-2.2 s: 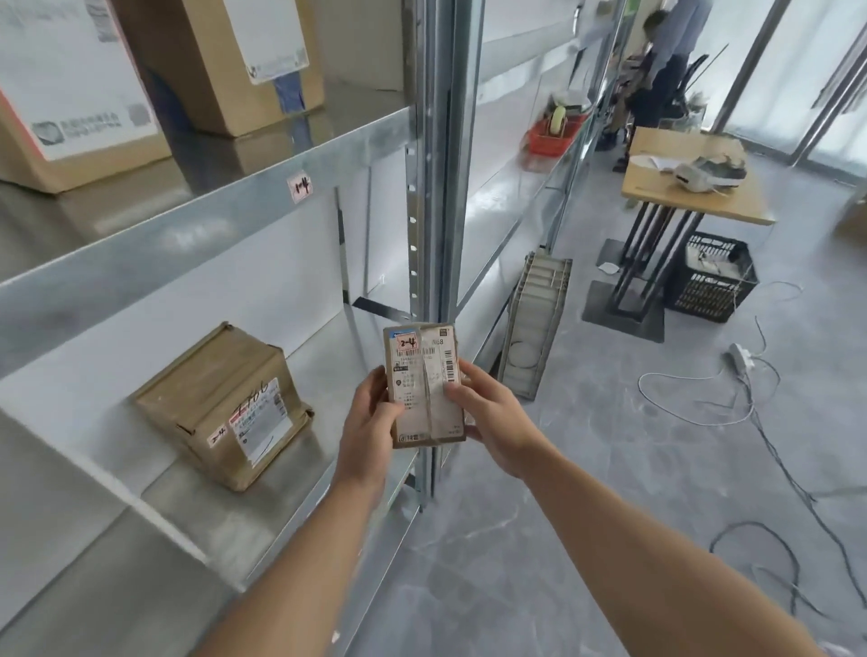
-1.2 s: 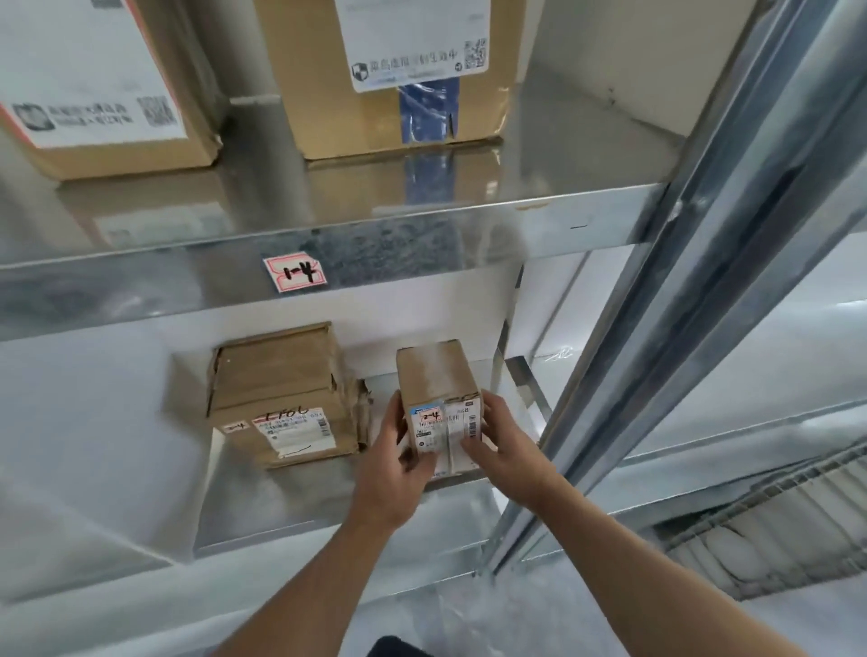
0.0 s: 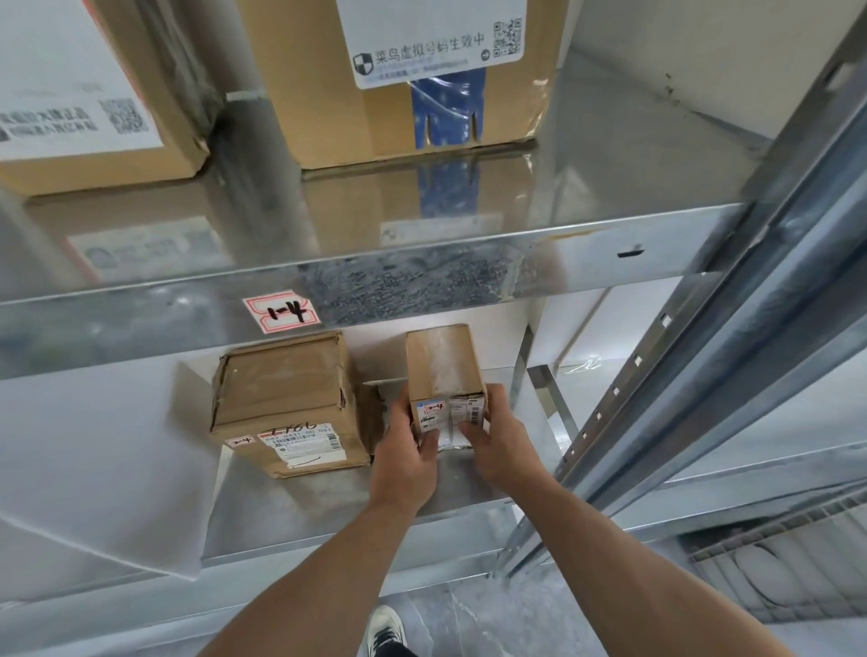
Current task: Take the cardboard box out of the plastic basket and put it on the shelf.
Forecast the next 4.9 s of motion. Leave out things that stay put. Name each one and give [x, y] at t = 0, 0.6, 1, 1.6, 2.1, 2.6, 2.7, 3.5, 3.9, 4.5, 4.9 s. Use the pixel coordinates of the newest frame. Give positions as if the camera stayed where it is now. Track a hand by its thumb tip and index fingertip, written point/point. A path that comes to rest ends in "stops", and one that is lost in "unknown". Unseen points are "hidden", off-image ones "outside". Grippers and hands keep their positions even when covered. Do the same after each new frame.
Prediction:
small taped cardboard box with white label: [446, 383] [446, 382] [448, 391] [448, 402] [448, 402] hidden hidden hidden hidden hidden hidden
left hand: [432, 430]/[412, 392] [432, 433]/[413, 389] [435, 439]/[398, 387] [334, 528]/[319, 471] outside outside outside unknown
right hand: [469, 424]/[471, 391] [467, 422]/[471, 388] [467, 443]/[475, 386] [449, 496]/[500, 443] outside/[163, 627] outside outside unknown

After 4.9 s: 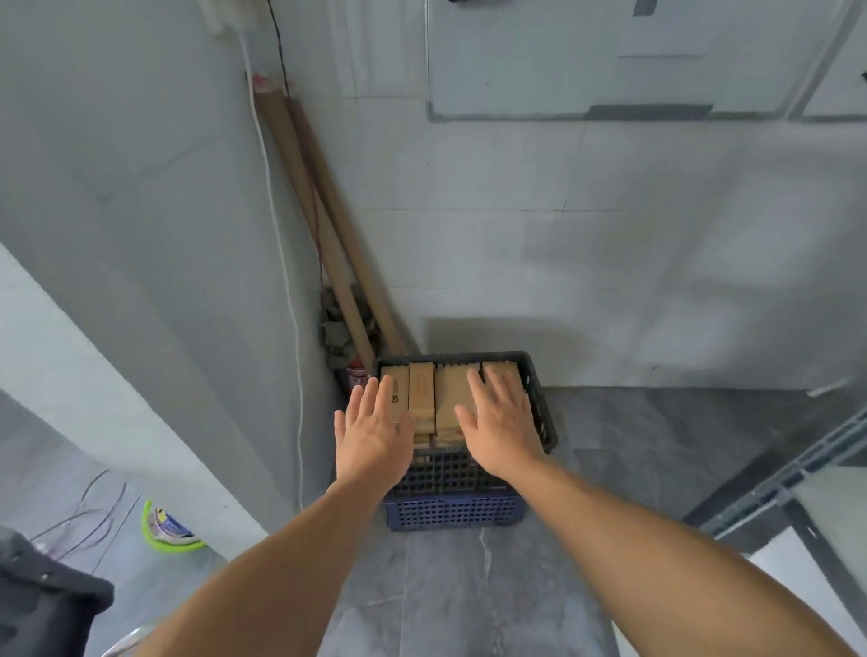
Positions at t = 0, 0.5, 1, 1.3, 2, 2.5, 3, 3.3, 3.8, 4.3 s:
narrow tall cardboard box: [421, 396] [421, 396] [421, 396] [421, 396] [421, 386] [418, 360] [433, 319] [441, 302] [464, 310] [479, 322]
left hand: [405, 406]/[383, 370] [392, 355]/[375, 336] [401, 351]/[396, 358] [403, 367]/[397, 375] [409, 371]/[418, 373] [408, 336]/[417, 349] [408, 295]/[424, 317] [416, 277]/[431, 291] [441, 264]/[454, 294] [463, 312]/[464, 318]
right hand: [460, 400]/[474, 365] [431, 348]/[443, 337] [426, 347]/[433, 354] [429, 368]/[434, 378] [427, 374]/[431, 386] [427, 351]/[417, 358] [456, 300]/[438, 309] [469, 285]/[450, 305] [489, 288]/[475, 311] [486, 310]/[490, 319]

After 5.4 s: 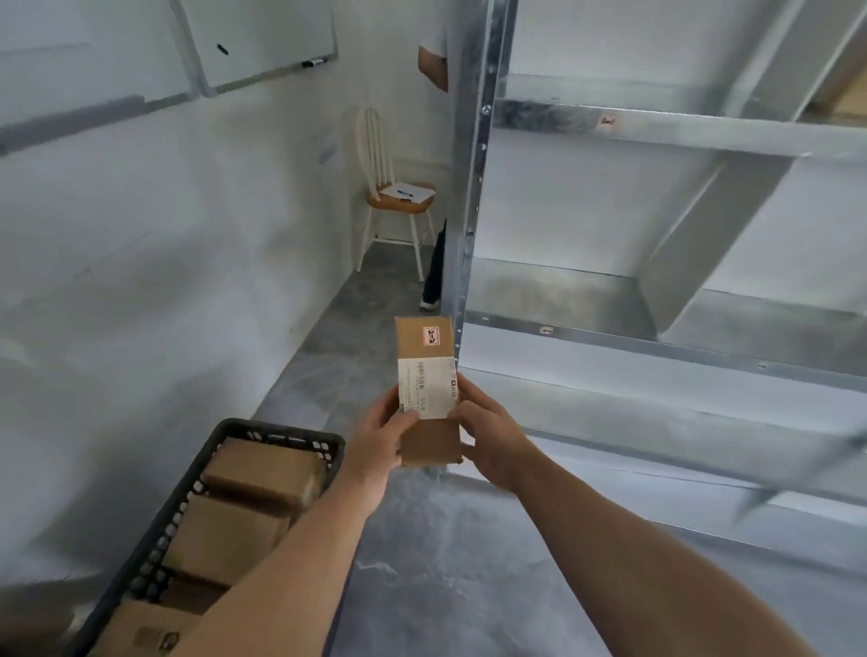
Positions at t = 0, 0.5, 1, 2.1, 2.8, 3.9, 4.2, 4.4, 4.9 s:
narrow tall cardboard box: [428, 390] [614, 396] [782, 398] [769, 300] [744, 289] [742, 276] stops
left hand: [418, 406]/[419, 386] [602, 409]/[607, 388] [779, 417]/[746, 378] [769, 326]/[767, 302] [739, 319]/[731, 301] [725, 311]/[724, 285] [752, 313]/[727, 288] [747, 317]/[709, 289] [745, 352]/[720, 320]
right hand: [446, 409]/[438, 370] [630, 419]/[628, 379] [812, 425]/[790, 392] [775, 328]/[771, 309] [757, 321]/[751, 306] [753, 301]/[757, 288] [769, 312]/[779, 300] [775, 321]/[789, 308] [793, 370]/[799, 333]

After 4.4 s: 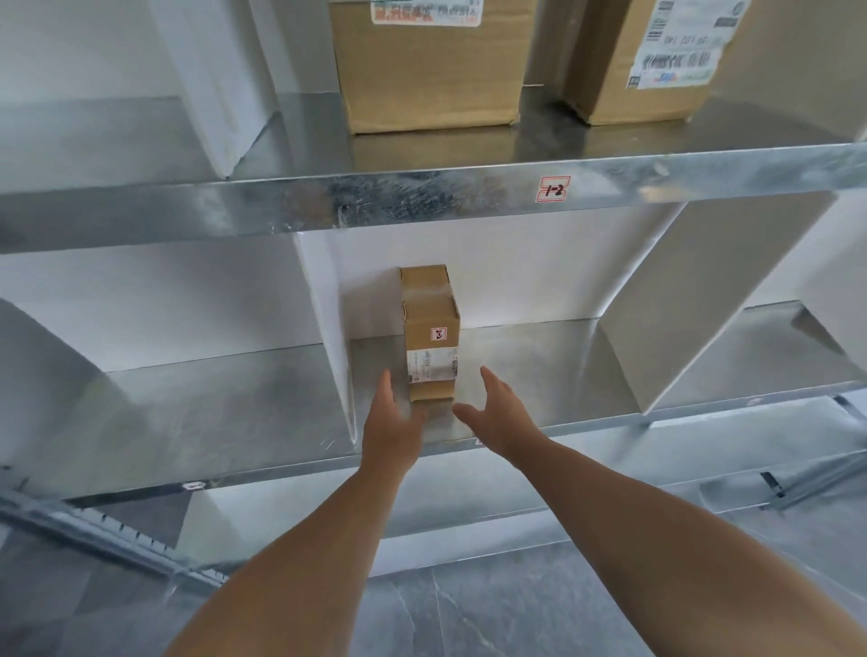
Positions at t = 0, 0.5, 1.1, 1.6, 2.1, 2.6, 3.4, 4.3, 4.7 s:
left hand: [427, 402]/[386, 366] [379, 514]/[341, 467] outside outside outside outside outside outside unknown
right hand: [454, 403]/[479, 368] [446, 519]/[453, 446] outside outside outside outside outside outside outside

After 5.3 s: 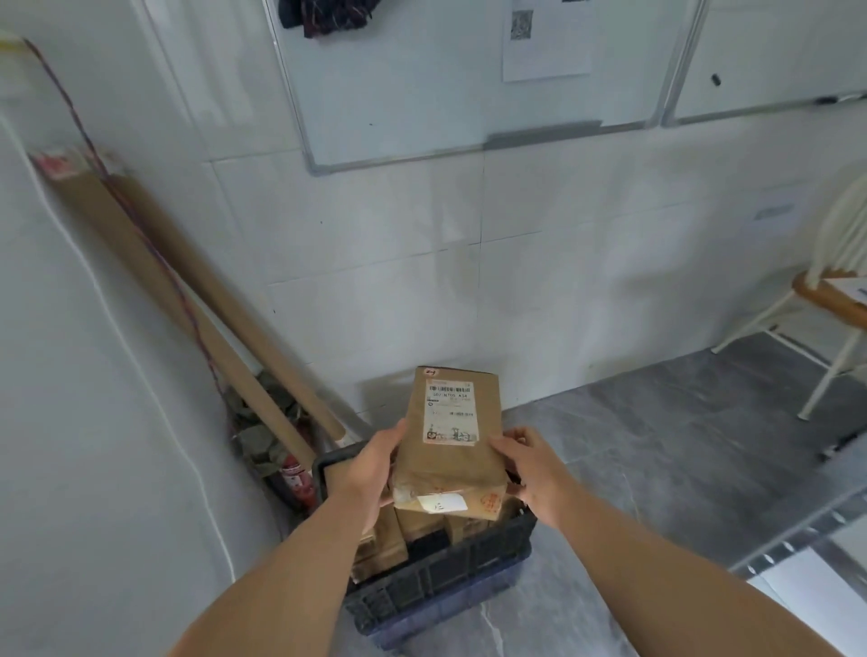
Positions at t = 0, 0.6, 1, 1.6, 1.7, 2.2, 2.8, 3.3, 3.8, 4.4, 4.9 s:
wide cardboard box with shipping label: [451, 442] [496, 460] [557, 549] outside outside hidden hidden hidden hidden hidden hidden
left hand: [404, 421]/[423, 441] [445, 452]/[448, 444] [494, 509]/[505, 502] outside outside unknown
right hand: [489, 441]/[495, 442] [532, 497]/[539, 447] [586, 596]/[621, 513] outside outside unknown

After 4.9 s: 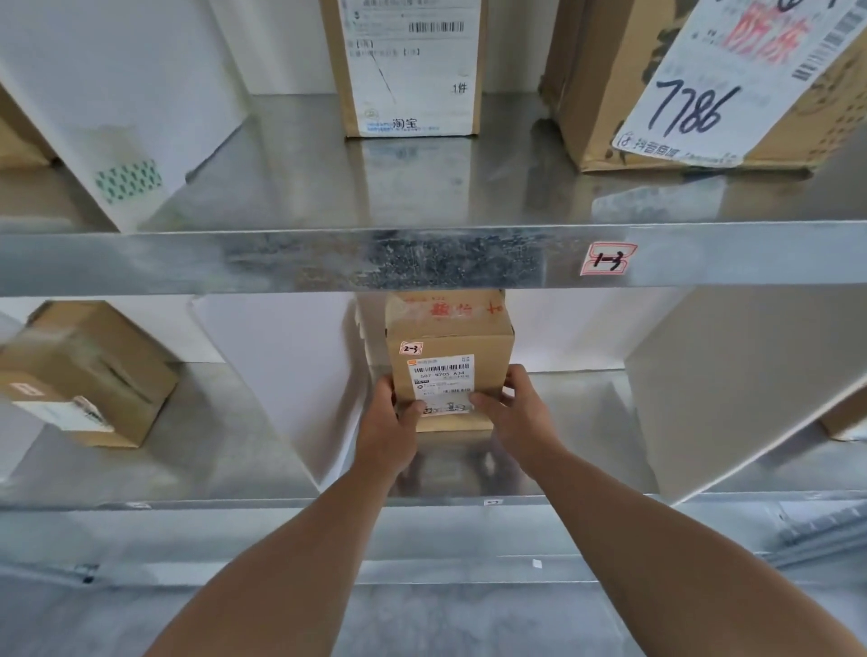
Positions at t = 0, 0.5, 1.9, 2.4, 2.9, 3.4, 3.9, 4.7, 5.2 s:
wide cardboard box with shipping label: [450, 360] [451, 365] [247, 621] hidden hidden hidden hidden hidden hidden
left hand: [416, 406]/[408, 384] [420, 411]/[399, 371] outside unknown
right hand: [473, 399]/[486, 384] [471, 406]/[495, 358] outside outside outside outside outside outside outside

